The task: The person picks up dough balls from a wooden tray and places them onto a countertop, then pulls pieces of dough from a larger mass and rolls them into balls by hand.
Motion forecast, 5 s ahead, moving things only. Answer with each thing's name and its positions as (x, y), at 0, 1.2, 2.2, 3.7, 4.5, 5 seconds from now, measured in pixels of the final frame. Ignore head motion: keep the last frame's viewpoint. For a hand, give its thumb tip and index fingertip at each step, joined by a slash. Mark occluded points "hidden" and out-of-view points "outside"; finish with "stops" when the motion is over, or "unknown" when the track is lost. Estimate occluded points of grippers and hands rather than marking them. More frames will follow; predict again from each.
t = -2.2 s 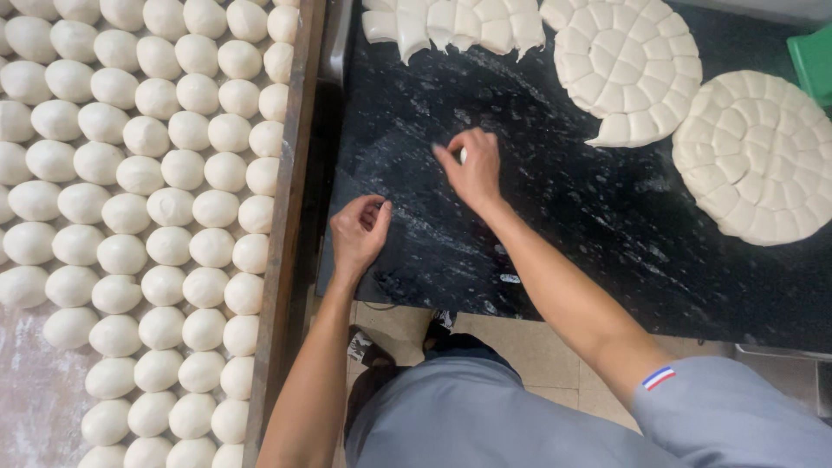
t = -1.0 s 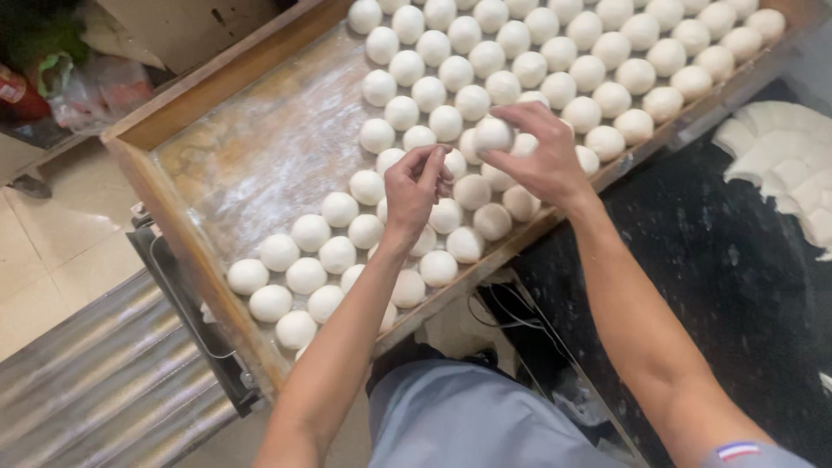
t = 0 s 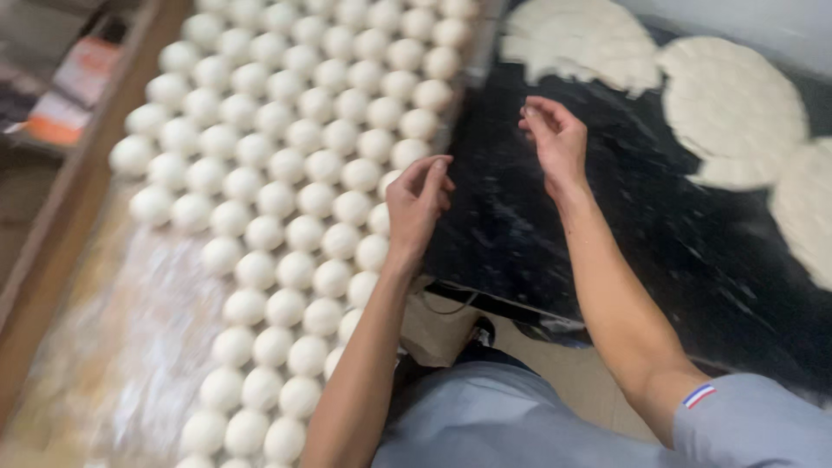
white dough piece: (711, 173) (664, 211) (607, 190) (645, 185) (232, 159) (138, 169)
left hand: (441, 164)/(451, 160) (560, 196)/(549, 188) (517, 186)/(509, 182) (523, 184)/(513, 179) (265, 213)/(275, 204) (245, 230)/(256, 220)
right hand: (531, 110)/(529, 100) (661, 209)/(682, 201) (578, 185)/(595, 189) (618, 179)/(637, 178) (244, 174)/(213, 137) (148, 169)/(125, 136)

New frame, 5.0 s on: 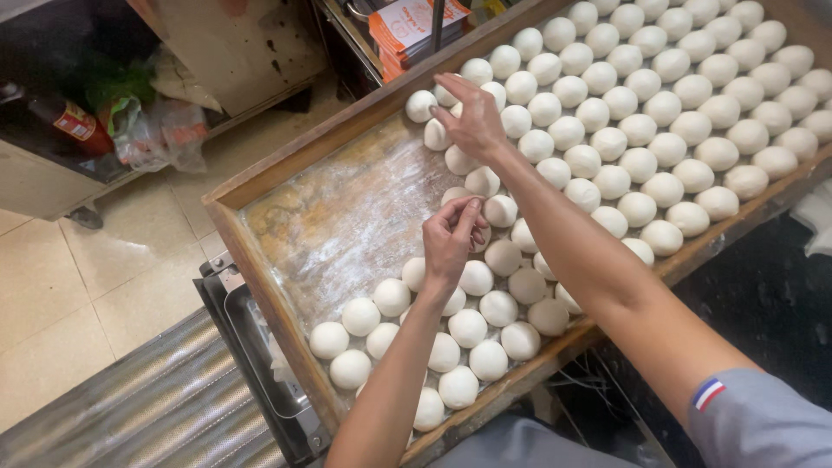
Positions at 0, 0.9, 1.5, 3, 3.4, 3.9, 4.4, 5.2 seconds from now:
white dough piece: hidden outside outside (805, 400) (789, 410) (808, 421) (830, 411) (440, 179)
left hand: (474, 205)/(482, 201) (778, 377)/(771, 378) (780, 393)/(762, 381) (715, 337)/(699, 325) (727, 341)/(713, 329) (724, 346)/(710, 330) (743, 344)/(732, 314) (467, 247)/(471, 241)
right hand: (432, 109)/(438, 75) outside outside (798, 383)/(810, 388) (788, 396)/(805, 400) (802, 411)/(821, 413) (813, 414)/outside (444, 195)/(432, 151)

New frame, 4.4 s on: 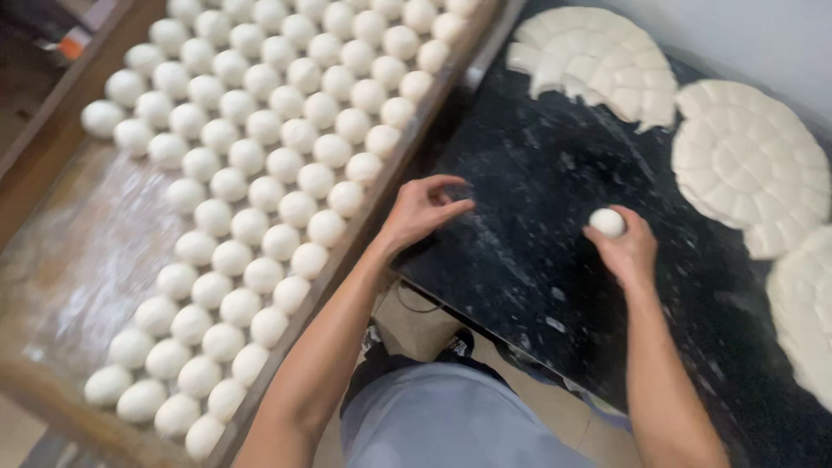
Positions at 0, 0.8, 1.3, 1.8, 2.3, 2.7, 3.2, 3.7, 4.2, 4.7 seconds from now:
white dough piece: (606, 222) (161, 186) (166, 177) stops
white dough piece: (658, 110) (658, 110) (658, 110) (672, 111) (674, 109) (631, 214) (562, 234) (545, 235) (555, 220) (571, 219)
left hand: (468, 206)/(463, 184) (190, 239)/(202, 232) (342, 162)/(349, 157) (531, 186)/(526, 181) (544, 195)/(528, 181) (537, 188)/(525, 176) (479, 184)/(475, 174) (467, 187)/(461, 181) stops
right hand: (589, 232)/(614, 211) (163, 200)/(115, 165) (397, 77)/(396, 72) (673, 113)/(682, 119) (667, 106)/(674, 105) (625, 218)/(636, 208) (542, 227)/(544, 227) (527, 222)/(538, 224) (538, 213)/(548, 210) (554, 210)/(563, 207)

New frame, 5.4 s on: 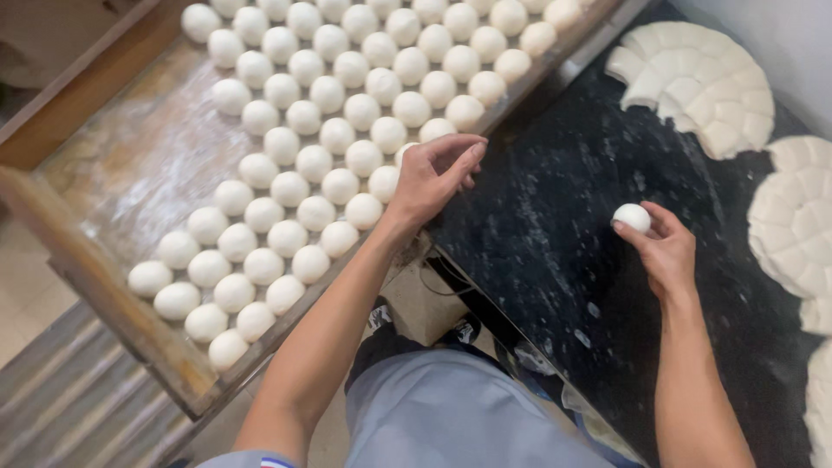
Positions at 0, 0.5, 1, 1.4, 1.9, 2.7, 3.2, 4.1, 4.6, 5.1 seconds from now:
white dough piece: (632, 220) (256, 143) (235, 140) stops
white dough piece: (723, 139) (723, 139) (723, 139) (723, 139) (708, 143) (629, 239) (608, 213) (635, 206) (654, 205) (612, 202)
left hand: (480, 151)/(485, 144) (263, 179)/(276, 177) (340, 144)/(353, 143) (550, 180)/(552, 184) (574, 210)/(562, 206) (565, 210)/(558, 201) (520, 201)/(514, 194) (525, 199)/(517, 191) (523, 199)/(520, 190) (474, 145)/(481, 135)
right hand: (617, 225)/(639, 202) (259, 163)/(230, 123) (340, 86)/(337, 49) (665, 150)/(668, 145) (702, 123)/(712, 142) (631, 223)/(635, 225) (588, 191)/(605, 199) (626, 190)/(638, 192) (646, 192)/(655, 193) (601, 215)/(613, 186)

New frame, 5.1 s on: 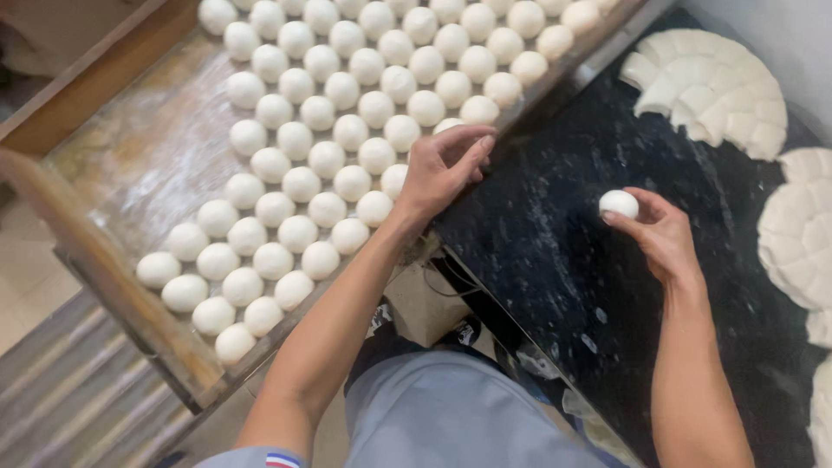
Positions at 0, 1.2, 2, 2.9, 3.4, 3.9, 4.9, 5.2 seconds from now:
white dough piece: (619, 205) (230, 152) stops
white dough piece: (767, 137) (767, 137) (766, 131) (666, 243) (690, 222) (690, 221) (727, 219) (699, 233)
left hand: (488, 142)/(494, 132) (448, 138)/(452, 133) (605, 205)/(592, 199) (590, 203)/(581, 193) (564, 203)/(559, 192) (565, 204)/(558, 194) (582, 192)/(577, 186) (568, 144)/(566, 133)
right hand: (607, 218)/(620, 189) (491, 68)/(500, 69) (753, 125)/(759, 144) (673, 218)/(676, 222) (662, 201)/(676, 212) (670, 200)/(680, 212) (701, 203)/(710, 209) (670, 237)/(702, 218)

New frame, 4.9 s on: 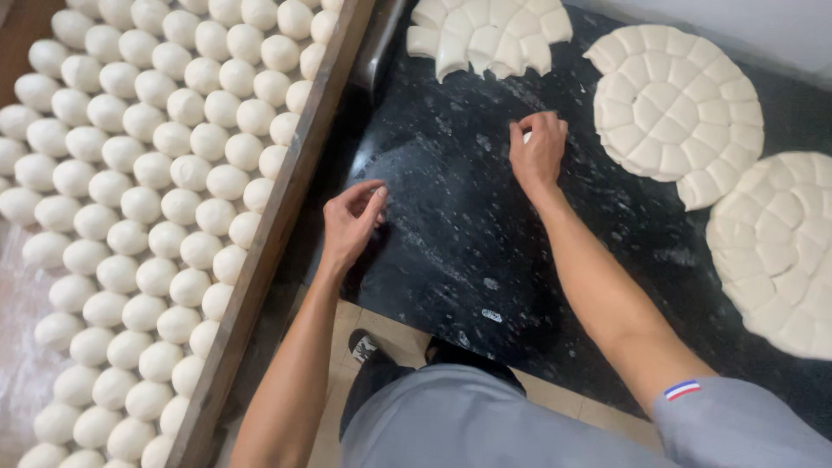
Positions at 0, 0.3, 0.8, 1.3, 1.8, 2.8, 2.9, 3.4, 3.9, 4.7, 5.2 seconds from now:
white dough piece: (528, 137) (518, 159) (144, 206) (14, 269) (6, 267) stops
white dough piece: (537, 55) (537, 55) (537, 55) (537, 55) (537, 55) (530, 75) (542, 107) (504, 179) (471, 196) (462, 154) (469, 149)
left hand: (385, 191)/(385, 184) (311, 178)/(314, 163) (90, 255)/(108, 243) (49, 300)/(65, 288) (206, 165)/(226, 156) (418, 172)/(412, 172) (417, 172)/(410, 171) (418, 171)/(413, 168) (396, 182)/(393, 174) (389, 186)/(382, 178) (389, 186)/(381, 177)
right hand: (512, 129)/(522, 129) (507, 171)/(522, 140) (165, 220)/(135, 184) (32, 272)/outside (293, 70)/(294, 41) (530, 85)/(540, 90) (536, 118)/(549, 117) (525, 180)/(534, 157) (463, 197)/(468, 189) (435, 147)/(452, 147) (445, 146)/(461, 149)

